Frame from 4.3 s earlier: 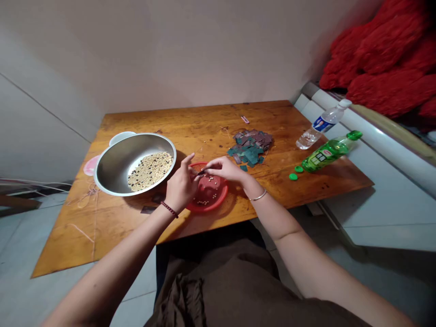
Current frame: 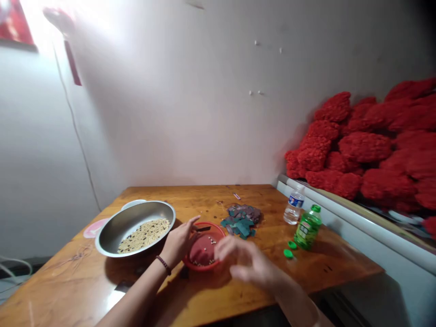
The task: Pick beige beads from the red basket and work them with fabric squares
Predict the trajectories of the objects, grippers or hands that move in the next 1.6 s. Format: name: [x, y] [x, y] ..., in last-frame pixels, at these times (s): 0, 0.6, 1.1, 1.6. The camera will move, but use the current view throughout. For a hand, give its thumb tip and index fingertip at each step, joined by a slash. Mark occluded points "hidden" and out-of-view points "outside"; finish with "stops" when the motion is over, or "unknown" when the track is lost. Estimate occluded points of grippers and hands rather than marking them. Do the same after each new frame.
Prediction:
dark fabric square: [203, 229] [203, 240] [207, 236] [207, 237]
left hand: [198, 233]/[198, 218] [202, 243]/[204, 227] [201, 238]/[203, 223] [205, 236]/[203, 236]
right hand: [234, 277]/[221, 261] [208, 237]/[207, 237] stops

